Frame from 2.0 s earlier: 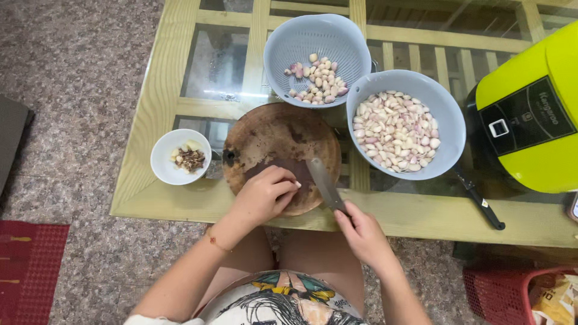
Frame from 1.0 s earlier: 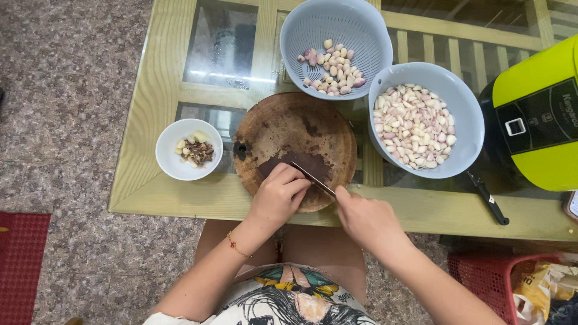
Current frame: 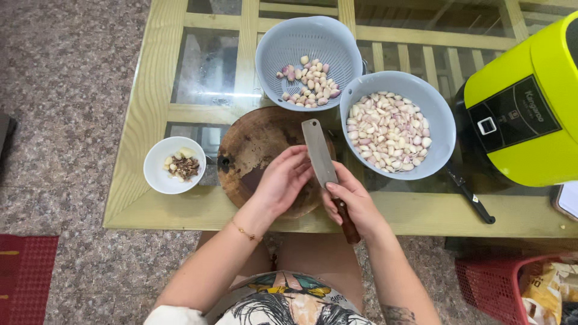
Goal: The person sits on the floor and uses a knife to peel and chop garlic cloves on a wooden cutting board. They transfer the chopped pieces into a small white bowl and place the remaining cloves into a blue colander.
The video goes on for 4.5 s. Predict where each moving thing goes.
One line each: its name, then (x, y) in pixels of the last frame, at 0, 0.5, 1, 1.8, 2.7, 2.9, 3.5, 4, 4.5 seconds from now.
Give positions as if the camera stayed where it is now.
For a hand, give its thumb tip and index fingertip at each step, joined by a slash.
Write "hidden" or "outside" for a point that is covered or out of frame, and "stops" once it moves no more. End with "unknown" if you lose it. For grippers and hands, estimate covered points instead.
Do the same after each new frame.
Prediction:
cleaver knife with wooden handle: (329, 181) (337, 170) (387, 228) (365, 231) (350, 234) (349, 233) (306, 213) (301, 212) (307, 203)
round white garlic clove: hidden hidden hidden hidden hidden (312, 63) (276, 195) (277, 193) (268, 191)
left hand: (305, 154)/(309, 147) (308, 147)/(313, 141) (355, 70)/(346, 50) (314, 77)/(319, 74) (316, 56)/(320, 54) (316, 64)/(321, 57) (276, 197)/(272, 196) (277, 195)/(274, 196) (254, 185)/(258, 178)
right hand: (329, 184)/(320, 159) (336, 177)/(339, 159) (381, 236)/(382, 226) (359, 239)/(356, 226) (345, 244)/(342, 234) (345, 243)/(341, 230) (310, 227)/(311, 231) (306, 223)/(311, 226) (312, 218)/(319, 213)

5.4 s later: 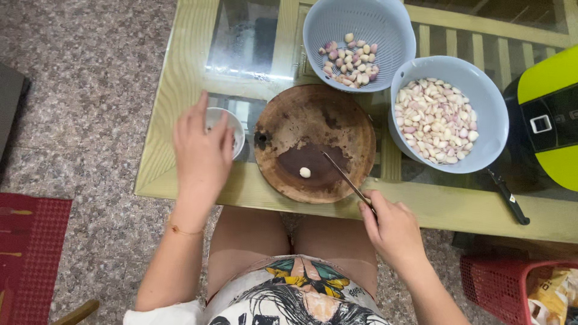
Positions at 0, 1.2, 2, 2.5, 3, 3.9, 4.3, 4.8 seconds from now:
cleaver knife with wooden handle: (359, 193) (336, 194) (334, 182) (328, 179) (330, 181) (349, 171) (383, 194) (377, 187)
round white garlic clove: (305, 172) (305, 167) (310, 166) (310, 168) (310, 167) (316, 165) hidden hidden
left hand: (230, 129)/(229, 120) (305, 170)/(304, 170) (307, 170)/(312, 168) (305, 172)/(310, 171) (306, 172)/(309, 172) (305, 169)/(317, 163) (305, 170)/(315, 166) (403, 110)/(418, 104)
right hand: (363, 208)/(361, 198) (340, 207)/(349, 208) (338, 195)/(340, 200) (330, 191)/(332, 195) (336, 193)/(338, 198) (347, 187)/(356, 184) (374, 196)/(380, 187) (376, 195)/(378, 200)

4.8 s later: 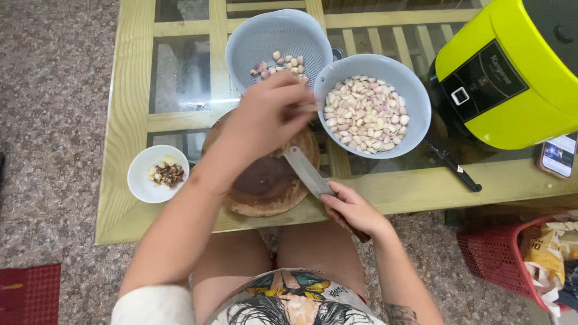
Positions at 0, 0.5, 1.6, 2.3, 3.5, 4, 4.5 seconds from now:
cleaver knife with wooden handle: (322, 189) (330, 192) (335, 189) (336, 189) (300, 202) (299, 203) (286, 193)
pinkish garlic clove: hidden hidden hidden (299, 61) (269, 188) stops
left hand: (307, 115)/(315, 108) (289, 91)/(283, 92) (292, 96)/(295, 87) (288, 75)/(301, 67) (265, 191)/(269, 191) stops
right hand: (322, 196)/(324, 200) (329, 202)/(320, 195) (334, 200)/(323, 187) (334, 199)/(324, 188) (306, 211)/(313, 216) (307, 214)/(315, 215) (290, 205)/(293, 209)

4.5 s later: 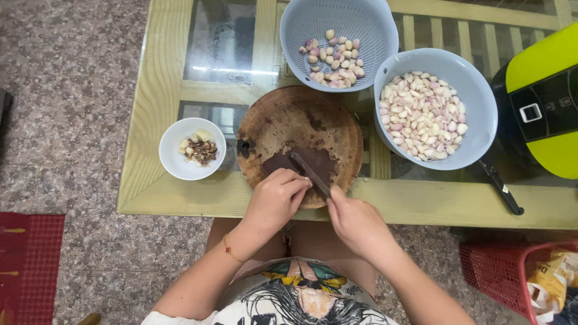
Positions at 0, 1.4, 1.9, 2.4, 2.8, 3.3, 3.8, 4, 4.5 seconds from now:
cleaver knife with wooden handle: (325, 190) (347, 179) (372, 197) (380, 195) (380, 192) (384, 190) stops
left hand: (305, 186)/(308, 186) (306, 186)/(316, 173) (302, 174)/(309, 170) (381, 60)/(378, 43) (325, 78)/(328, 78) (327, 77)/(329, 71) (332, 54)/(337, 50) (341, 45)/(356, 43) (347, 56)/(357, 48)
right hand: (329, 205)/(330, 208) (344, 195)/(353, 194) (375, 206)/(360, 195) (378, 203)/(374, 207) (380, 199)/(373, 199) (384, 198)/(376, 198) (386, 198)/(379, 199) (386, 199)/(383, 204) (386, 199)/(383, 205)

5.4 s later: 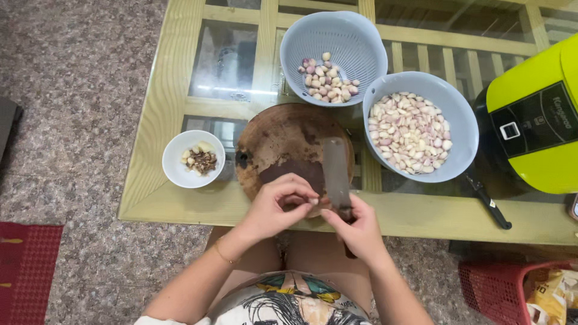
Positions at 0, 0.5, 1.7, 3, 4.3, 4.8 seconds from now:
cleaver knife with wooden handle: (340, 197) (320, 191) (452, 152) (342, 171) (337, 187) (338, 177)
small pale garlic clove: (313, 200) (301, 204) hidden (320, 174) stops
left hand: (311, 206)/(316, 196) (301, 212)/(296, 194) (286, 189)/(293, 190) (297, 177)/(297, 174) (316, 177)/(317, 177) (315, 179)/(314, 174)
right hand: (320, 211)/(324, 204) (301, 210)/(306, 202) (428, 158)/(431, 154) (345, 178)/(345, 177) (337, 198)/(342, 203) (333, 190)/(338, 194)

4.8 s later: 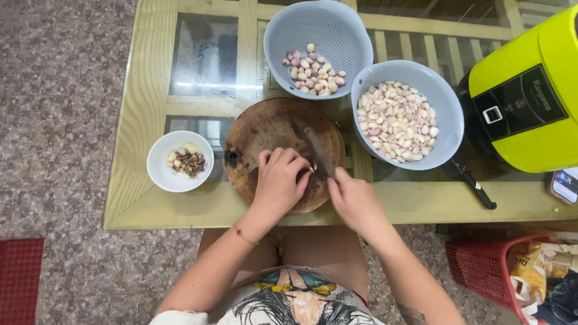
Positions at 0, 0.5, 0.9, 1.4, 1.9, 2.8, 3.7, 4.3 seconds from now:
cleaver knife with wooden handle: (331, 172) (361, 198) (366, 200) (321, 196) (312, 191) (314, 192) (370, 202) (370, 204)
small white garlic clove: hidden hidden hidden (288, 184) (289, 183) (288, 181) (297, 168) hidden
left hand: (307, 175)/(306, 170) (306, 165)/(309, 168) (382, 111)/(398, 94) (283, 187)/(286, 186) (284, 186)/(286, 187) (284, 192)/(283, 194) (315, 142)/(320, 145) (293, 154)/(299, 157)
right hand: (326, 185)/(331, 188) (362, 202)/(352, 204) (367, 203)/(358, 205) (324, 208)/(335, 212) (319, 207)/(324, 207) (314, 206)/(320, 204) (370, 206)/(364, 212) (371, 209)/(371, 219)

